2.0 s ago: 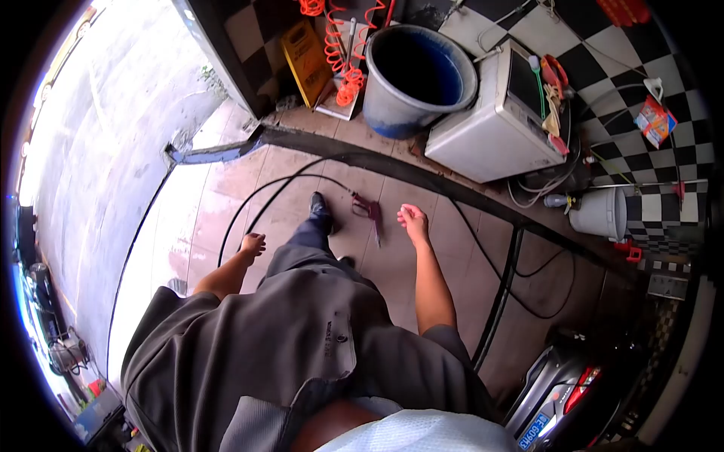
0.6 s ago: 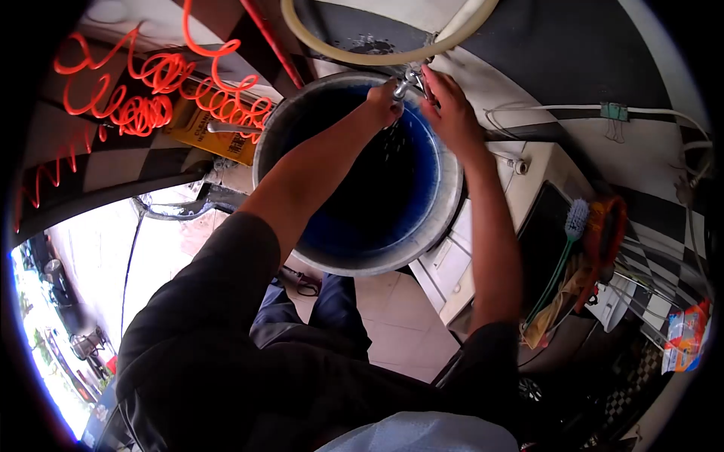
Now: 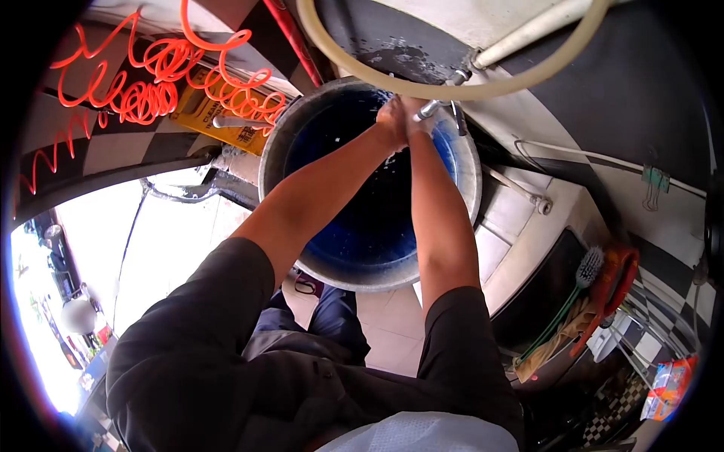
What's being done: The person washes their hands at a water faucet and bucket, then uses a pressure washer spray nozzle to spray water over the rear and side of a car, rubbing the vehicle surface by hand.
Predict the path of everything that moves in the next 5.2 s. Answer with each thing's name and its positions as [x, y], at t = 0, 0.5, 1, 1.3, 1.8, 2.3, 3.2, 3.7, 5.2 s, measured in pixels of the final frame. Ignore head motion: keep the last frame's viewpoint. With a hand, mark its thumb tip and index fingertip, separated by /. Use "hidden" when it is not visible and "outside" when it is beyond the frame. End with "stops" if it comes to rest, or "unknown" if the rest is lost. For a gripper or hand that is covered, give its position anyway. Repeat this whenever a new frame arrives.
maroon pressure washer spray gun: [307, 284] [307, 284] [307, 284] [307, 284] [307, 284] [286, 367] [320, 438] outside outside
black pressure washer hose: [236, 252] [236, 252] [236, 252] [236, 252] [249, 257] [244, 395] outside [293, 444] outside
metal faucet handle: [458, 116] [449, 115] [466, 83] hidden hidden hidden hidden hidden hidden
left hand: [402, 94]/[416, 101] [221, 210]/[220, 208] [203, 267]/[200, 259] [218, 261]/[217, 250] [242, 262]/[238, 256] [229, 400]/[226, 396] outside [289, 437]/[286, 432] outside
right hand: [402, 91]/[410, 94] [424, 139]/[432, 130] [370, 358]/[376, 354] [314, 399]/[318, 397] [283, 401]/[286, 400] [297, 376]/[296, 369] outside outside outside

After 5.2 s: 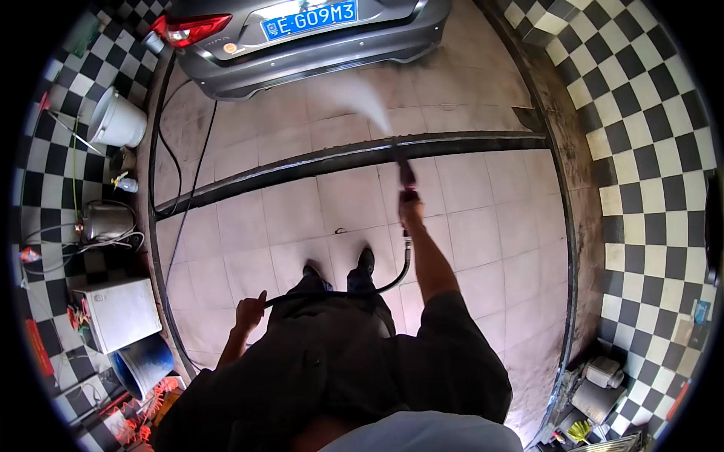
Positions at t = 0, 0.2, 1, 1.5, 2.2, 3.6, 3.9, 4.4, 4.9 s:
maroon pressure washer spray gun: [407, 183] [462, 180] [353, 143] [366, 105] [419, 70] [372, 14] [318, 14] outside outside
black pressure washer hose: [328, 294] [338, 270] [327, 283] [315, 278] [287, 270] [315, 210] [316, 204] [311, 181] [272, 182]
left hand: [264, 294]/[260, 315] [266, 275]/[261, 296] [255, 287]/[257, 306] [242, 275]/[245, 294] [219, 283]/[227, 300] [244, 239]/[248, 261] [244, 237]/[247, 248] [243, 223]/[246, 229] [235, 254]/[238, 263]
right hand: [400, 192]/[406, 196] [445, 185]/[452, 190] [337, 170]/[350, 166] [306, 141]/[323, 147] [338, 89]/[350, 111] [319, 25]/[334, 31] [254, 34]/[278, 29] outside [218, 1]/[236, 3]

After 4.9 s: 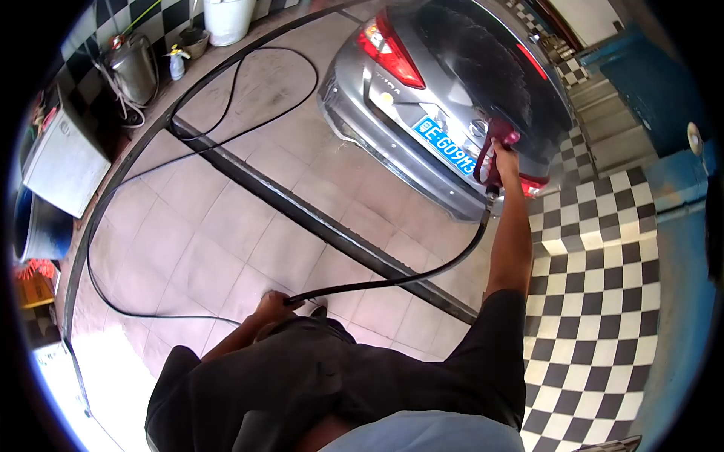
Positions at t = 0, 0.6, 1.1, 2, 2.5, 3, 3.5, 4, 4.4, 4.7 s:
maroon pressure washer spray gun: [499, 136] [473, 60] [495, 116] [553, 205] [548, 197] [545, 223] [527, 218] [597, 187] [552, 74] [572, 92]
black pressure washer hose: [385, 282] [378, 224] [399, 257] [437, 278] [444, 287] [434, 300] [404, 304] [416, 265] [416, 229] [443, 213]
left hand: [301, 304]/[289, 307] [299, 260]/[284, 264] [324, 274]/[308, 278] [361, 283]/[340, 283] [383, 291]/[366, 291] [371, 295]/[355, 294] [332, 291]/[317, 288] [304, 295]/[294, 293] [305, 264]/[295, 270] [341, 236]/[330, 241]
right hand: [494, 140]/[493, 152] [465, 65]/[469, 75] [486, 118]/[492, 130] [550, 201]/[549, 213] [542, 204]/[539, 211] [537, 229]/[532, 236] [520, 225]/[518, 235] [596, 180]/[592, 191] [548, 77]/[548, 88] [569, 91]/[567, 103]

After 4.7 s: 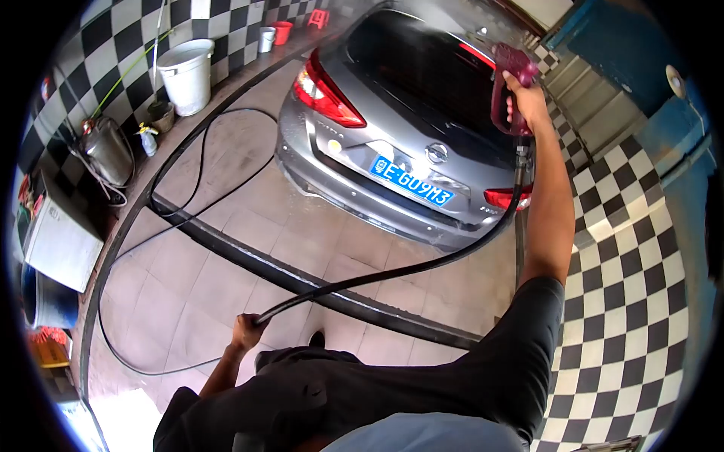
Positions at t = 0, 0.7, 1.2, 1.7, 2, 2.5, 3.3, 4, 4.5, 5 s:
maroon pressure washer spray gun: [512, 75] [551, 92] outside outside [509, 51] [560, 189] [520, 63] [536, 81] [567, 128] [598, 197]
black pressure washer hose: [385, 275] [393, 213] [330, 179] [330, 189] [365, 165] [444, 188] [433, 213] [428, 228] [449, 271] [493, 308]
left hand: [269, 319]/[261, 324] [297, 248]/[283, 261] [260, 240]/[254, 253] [253, 260]/[248, 270] [255, 226]/[245, 239] [353, 201]/[336, 213] [330, 242]/[323, 247] [312, 257]/[302, 263] [337, 304]/[325, 308] [578, 258]/[574, 230]
right hand: [506, 76]/[511, 93] [543, 96]/[551, 110] [368, 5]/[385, 6] [359, 6]/[375, 9] [502, 47]/[501, 59] [561, 178]/[559, 187] [517, 67]/[520, 77] [529, 81]/[532, 92] [559, 129]/[560, 140] [591, 203]/[588, 213]

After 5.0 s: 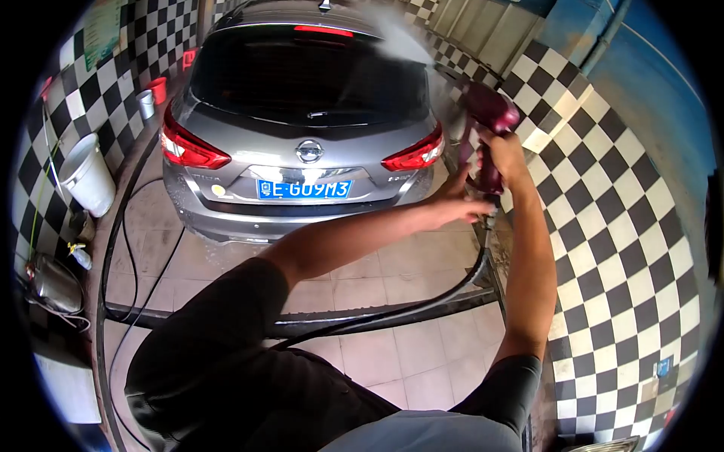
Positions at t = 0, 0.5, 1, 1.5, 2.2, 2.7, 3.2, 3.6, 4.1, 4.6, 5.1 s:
maroon pressure washer spray gun: [486, 116] [433, 87] [401, 61] [371, 6] [211, 9] [268, 2] [373, 24] [302, 11] [437, 50] [378, 16] outside
black pressure washer hose: [396, 314] [354, 293] [379, 280] [333, 273] [262, 225] [275, 209] [280, 209] [290, 238] [312, 207] [303, 192] [285, 182]
left hand: [486, 210]/[472, 173] [456, 165]/[440, 149] [360, 309]/[355, 309] [223, 339]/[222, 345] [181, 328]/[182, 335] [177, 300]/[177, 311] [172, 275]/[170, 292] [172, 286]/[171, 296] [198, 257]/[189, 271] [201, 257]/[194, 271] [205, 254]/[200, 270]
right hand: [480, 129]/[482, 142] [413, 90]/[416, 96] [390, 64]/[398, 67] [367, 7]/[373, 10] [208, 18]/[212, 18] [266, 7]/[270, 8] [366, 25]/[369, 29] [297, 19]/[302, 21] [430, 53]/[431, 55] [374, 21]/[376, 24] [343, 1]/[345, 3]

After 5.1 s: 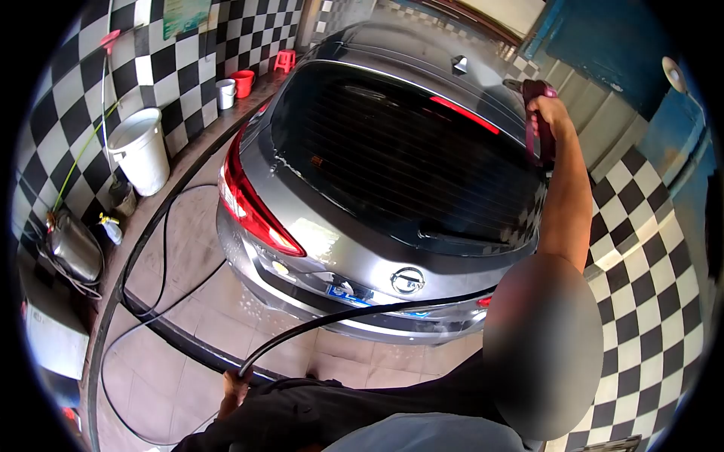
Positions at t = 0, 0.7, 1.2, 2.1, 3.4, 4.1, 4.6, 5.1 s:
maroon pressure washer spray gun: [539, 99] [577, 177] [545, 115] [561, 124] [406, 307] [422, 316] [337, 297] [271, 281]
black pressure washer hose: [368, 311] [379, 349] [359, 328] [383, 316] [298, 431] [304, 448] [295, 441] [282, 440]
left hand: [251, 369]/[243, 382] [260, 372]/[256, 378] [248, 375]/[240, 386] [258, 383]/[247, 397] [183, 435]/[180, 444] [197, 449]/outside [194, 448]/outside [191, 451]/outside
right hand: [527, 104]/[530, 108] [573, 180]/[574, 186] [539, 119]/[543, 127] [556, 122]/[556, 127] [394, 326]/[404, 334] [413, 334]/[424, 339] [345, 327]/[357, 332] [283, 312]/[293, 312]

